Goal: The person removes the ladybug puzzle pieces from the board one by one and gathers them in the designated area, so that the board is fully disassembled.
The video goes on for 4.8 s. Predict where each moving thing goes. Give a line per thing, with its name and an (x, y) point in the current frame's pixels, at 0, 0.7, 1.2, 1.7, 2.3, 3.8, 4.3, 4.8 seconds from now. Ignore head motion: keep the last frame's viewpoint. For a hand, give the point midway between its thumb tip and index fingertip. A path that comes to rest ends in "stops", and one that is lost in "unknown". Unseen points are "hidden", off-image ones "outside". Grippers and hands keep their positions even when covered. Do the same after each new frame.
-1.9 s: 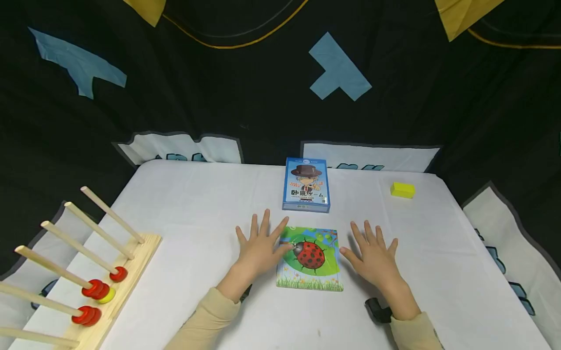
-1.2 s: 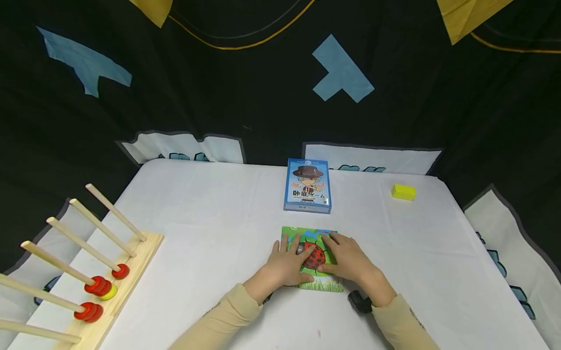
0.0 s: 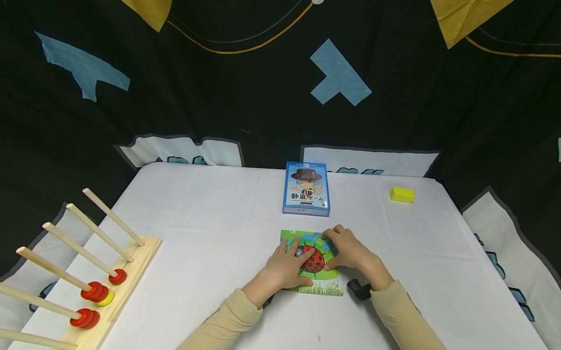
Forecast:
blue and green corner puzzle piece: (326, 243) (326, 244) (327, 243) (327, 243) (327, 243) (331, 241) (387, 245) (395, 248)
right hand: (315, 252) (316, 251) (316, 251) (317, 251) (316, 249) (326, 236) (378, 237) (389, 239)

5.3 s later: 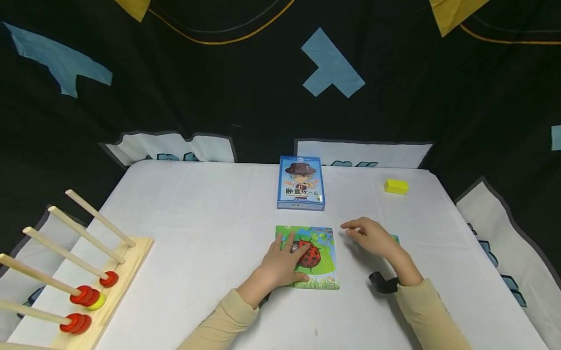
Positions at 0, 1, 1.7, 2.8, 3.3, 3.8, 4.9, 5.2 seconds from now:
blue, green and red edge puzzle piece: (306, 238) (306, 237) (306, 237) (317, 230) (370, 237) stops
right hand: (339, 229) (308, 240) (308, 238) (321, 231) (371, 238) (367, 235) (288, 237) (287, 237)

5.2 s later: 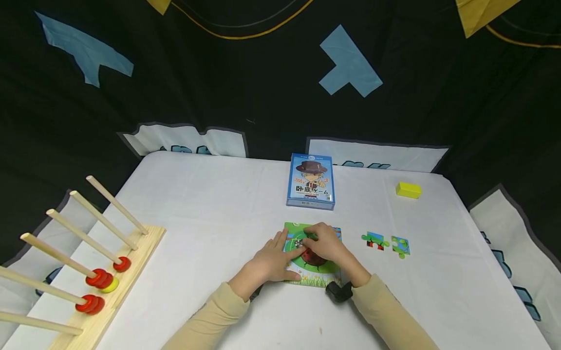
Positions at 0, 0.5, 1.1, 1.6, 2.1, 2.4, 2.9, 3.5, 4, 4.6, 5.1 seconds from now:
green corner puzzle piece with ladybug eyes: (298, 235) (299, 236) (299, 235) (301, 235) (350, 231) stops
red and lime edge puzzle piece: (330, 255) (330, 255) (330, 255) (330, 255) (330, 255) (330, 255) (330, 255) (330, 255) (330, 254) (330, 253) (367, 253)
right hand: (296, 234) (298, 234) (297, 230) (300, 228) (349, 228) (351, 230) (334, 243) (325, 255) (325, 255) (326, 249) (363, 248)

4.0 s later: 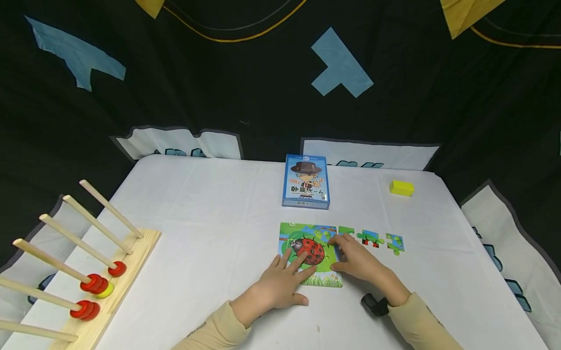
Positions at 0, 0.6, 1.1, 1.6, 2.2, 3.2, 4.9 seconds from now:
red and lime edge puzzle piece: (326, 253) (326, 252) (362, 250) (400, 268) hidden (398, 268) (398, 268)
red black-spotted puzzle piece: (310, 253) (310, 253) (310, 253) (310, 253) (310, 253) (310, 250) (373, 262)
right hand: (321, 254) (322, 248) (358, 246) (395, 263) (331, 246) (303, 249) (367, 259)

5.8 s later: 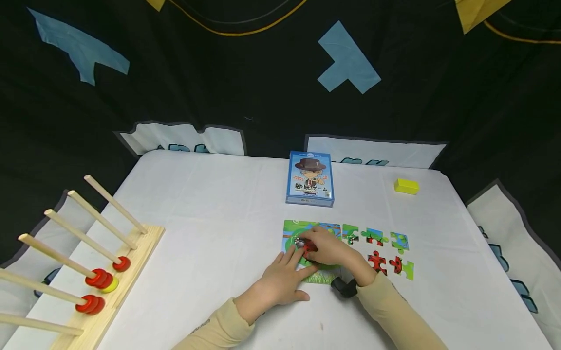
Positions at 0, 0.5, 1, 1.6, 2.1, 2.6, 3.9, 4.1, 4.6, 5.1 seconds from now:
ladybug face edge puzzle piece: (298, 246) (300, 245) (300, 245) (300, 245) (303, 247) (353, 250) hidden hidden hidden hidden
right hand: (295, 246) (294, 252) (294, 250) (295, 244) (300, 243) (347, 246) (323, 265) (323, 265) (323, 264) (323, 260)

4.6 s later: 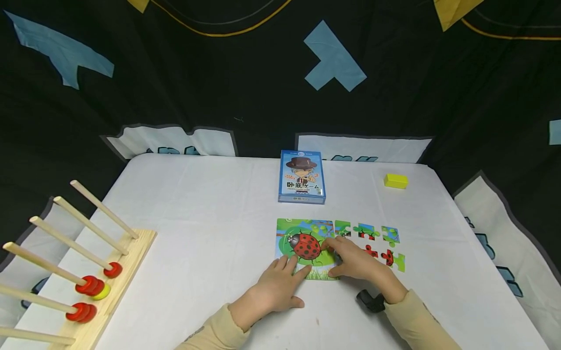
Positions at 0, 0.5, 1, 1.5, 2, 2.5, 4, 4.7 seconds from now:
lime corner puzzle piece with grass: (326, 264) (326, 263) (347, 264) (401, 287) stops
green and white grass edge puzzle piece: (308, 265) (308, 265) (308, 265) (308, 265) (308, 265) (308, 265) (325, 264) (374, 285)
right hand: (317, 261) (316, 257) (342, 254) (391, 274) (353, 256) (305, 262) (325, 256) (371, 276)

